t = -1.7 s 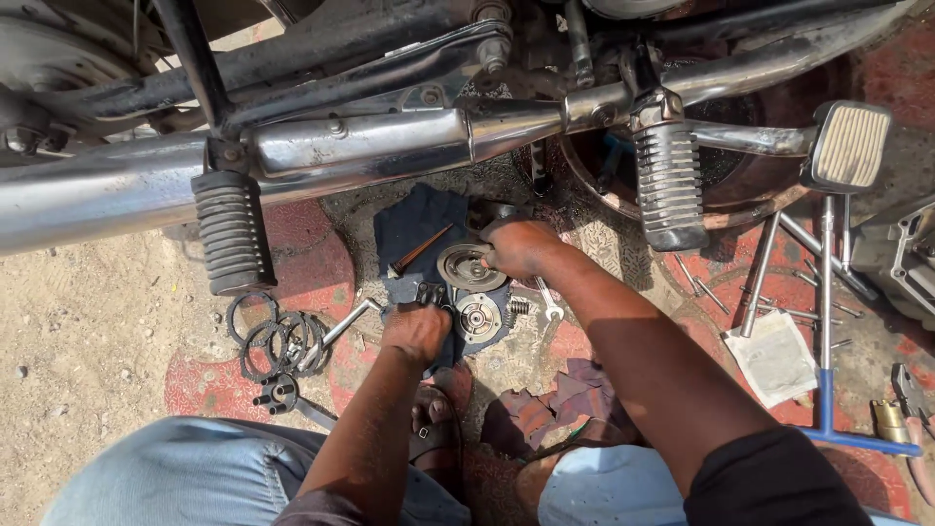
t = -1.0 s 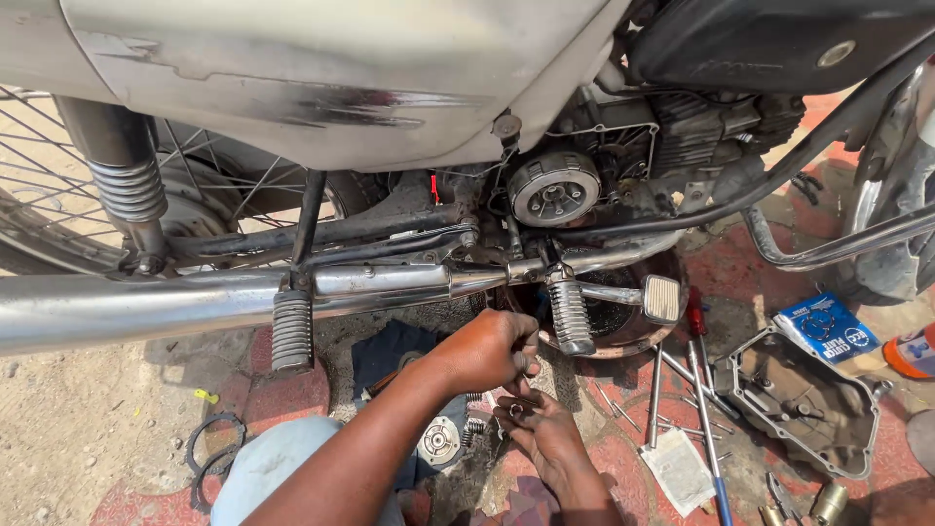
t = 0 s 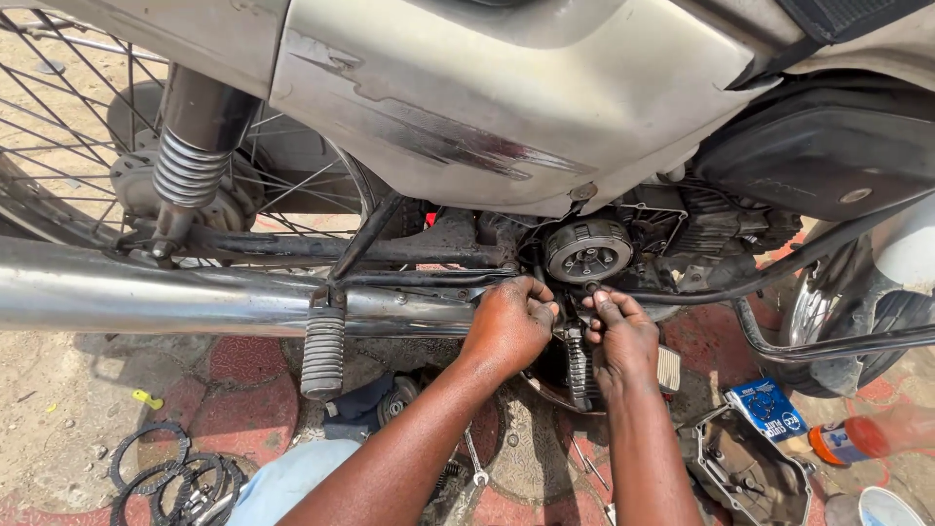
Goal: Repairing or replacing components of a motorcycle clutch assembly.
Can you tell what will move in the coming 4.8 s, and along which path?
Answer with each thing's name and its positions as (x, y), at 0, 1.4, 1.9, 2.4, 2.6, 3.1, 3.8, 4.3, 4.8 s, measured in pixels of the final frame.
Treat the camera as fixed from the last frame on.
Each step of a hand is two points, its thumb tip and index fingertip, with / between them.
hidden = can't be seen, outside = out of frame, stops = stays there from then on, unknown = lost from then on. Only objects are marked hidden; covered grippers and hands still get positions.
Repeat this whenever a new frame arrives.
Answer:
small slotted lock nut: hidden hidden (595, 320) (582, 328) (575, 332) (577, 325) (586, 325) (594, 330) (602, 335)
left hand: (553, 310)/(544, 306) (549, 311)/(555, 302) (551, 311)/(554, 304) (558, 358)/(565, 341) (573, 326)/(570, 324) (569, 306)/(575, 317) (575, 303)/(575, 315) (582, 317)/(570, 322) (572, 292)/(572, 309)
right hand: (593, 293)/(591, 293) (585, 264)/(597, 264) (607, 298)/(606, 297) (614, 356)/(583, 327) (580, 351)/(594, 318) (571, 335)/(589, 312) (582, 340)/(595, 317) (571, 342)/(593, 316) (599, 351)/(608, 324)

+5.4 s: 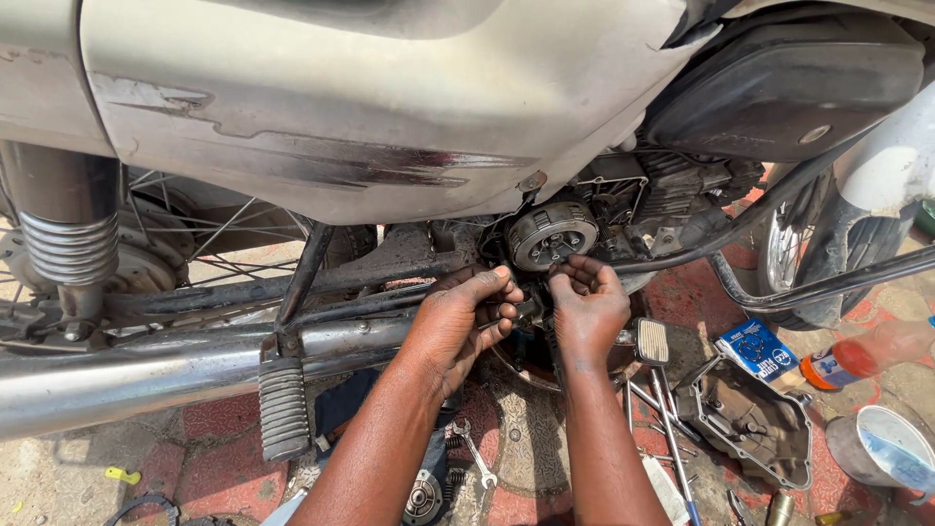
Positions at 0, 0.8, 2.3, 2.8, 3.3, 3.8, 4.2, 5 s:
left hand: (505, 273)/(513, 284) (502, 271)/(508, 284) (513, 285)/(520, 295) (559, 363)/(597, 349) (437, 243)/(466, 249) (446, 242)/(471, 248) (459, 247)/(479, 255) (472, 254)/(489, 261)
right hand: (560, 271)/(573, 260) (545, 252)/(562, 248) (542, 255)/(555, 243) (544, 260)/(562, 247) (546, 257)/(557, 246) (545, 253)/(558, 243) (545, 246)/(560, 245) (549, 242)/(554, 250)

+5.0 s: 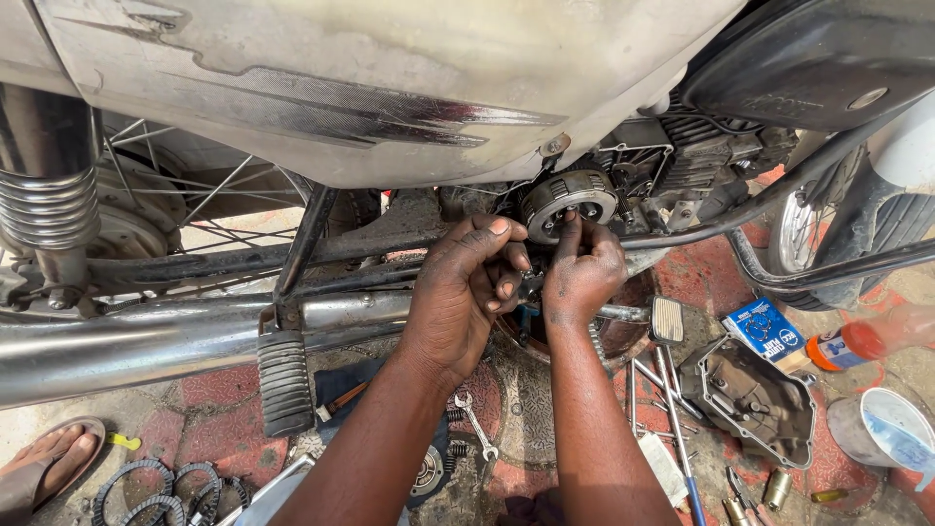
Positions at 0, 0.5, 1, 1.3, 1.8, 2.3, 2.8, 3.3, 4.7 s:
left hand: (498, 226)/(514, 234) (501, 227)/(515, 234) (507, 228)/(519, 237) (512, 231)/(524, 241) (514, 236)/(526, 244) (518, 238)/(530, 248) (520, 240)/(531, 249) (529, 245)/(538, 255) (539, 242)/(535, 248)
right hand: (572, 216)/(576, 225) (587, 219)/(582, 235) (589, 236)/(587, 217) (584, 234)/(583, 218) (585, 238)/(587, 217) (581, 240)/(586, 218) (572, 237)/(582, 218) (561, 224)/(577, 221) (575, 231)/(579, 209)

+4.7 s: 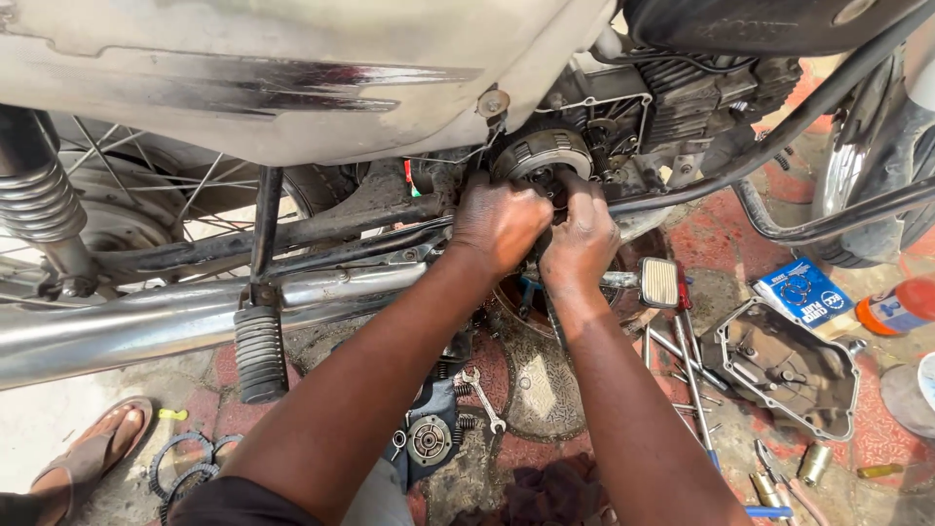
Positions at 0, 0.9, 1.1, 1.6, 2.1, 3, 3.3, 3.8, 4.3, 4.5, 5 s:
left hand: (524, 214)/(521, 222) (532, 209)/(533, 201) (531, 209)/(530, 205) (534, 209)/(536, 200) (515, 208)/(516, 199) (516, 221)/(520, 221) (523, 215)/(522, 205) (525, 224)/(525, 212) (522, 222)/(523, 213) (514, 229)/(516, 225) (507, 287)/(510, 279)
right hand: (558, 200)/(558, 175) (544, 184)/(555, 180) (545, 183)/(557, 181) (573, 217)/(580, 205) (715, 421)/(708, 417) (606, 321)/(609, 301) (557, 206)/(568, 198) (558, 199)/(567, 206) (559, 205)/(563, 201) (557, 203)/(555, 196) (547, 426)/(556, 419)

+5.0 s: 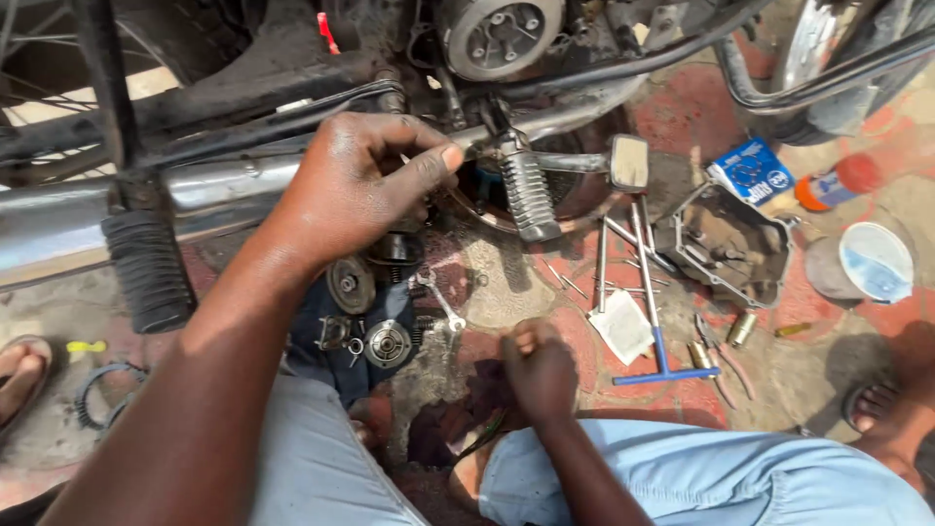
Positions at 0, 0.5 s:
maroon cloth rag: (467, 412) (555, 370)
left hand: (467, 159)/(469, 154) (570, 339)/(550, 303)
right hand: (517, 324)/(526, 318) (546, 356)/(550, 356)

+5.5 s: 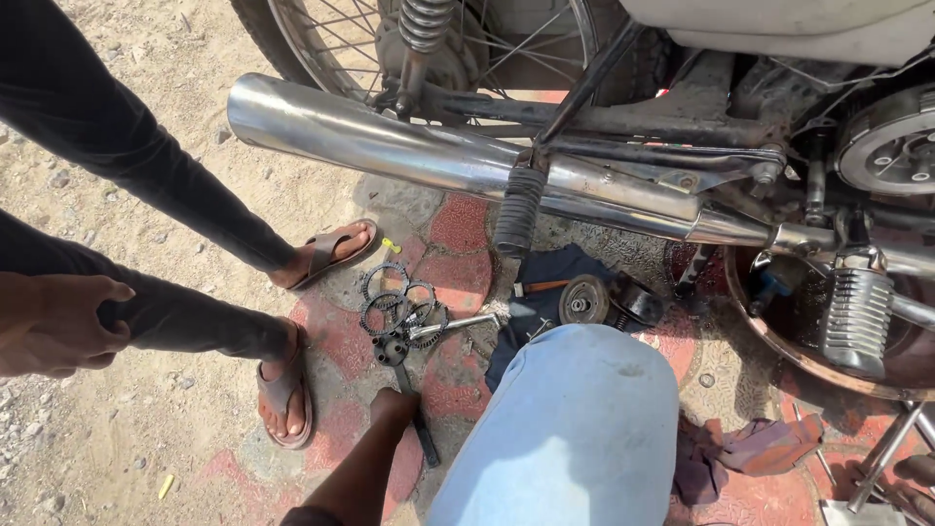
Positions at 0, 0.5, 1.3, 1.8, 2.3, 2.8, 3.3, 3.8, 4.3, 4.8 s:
long-handled clutch holding tool: (405, 384) (427, 386) outside outside outside outside outside outside outside outside
left hand: (416, 396)/(404, 405) (432, 394)/(422, 397) outside (878, 199)/(896, 244) (850, 193)/outside (842, 194)/outside (847, 193)/outside outside (929, 163)/outside (924, 151)/outside

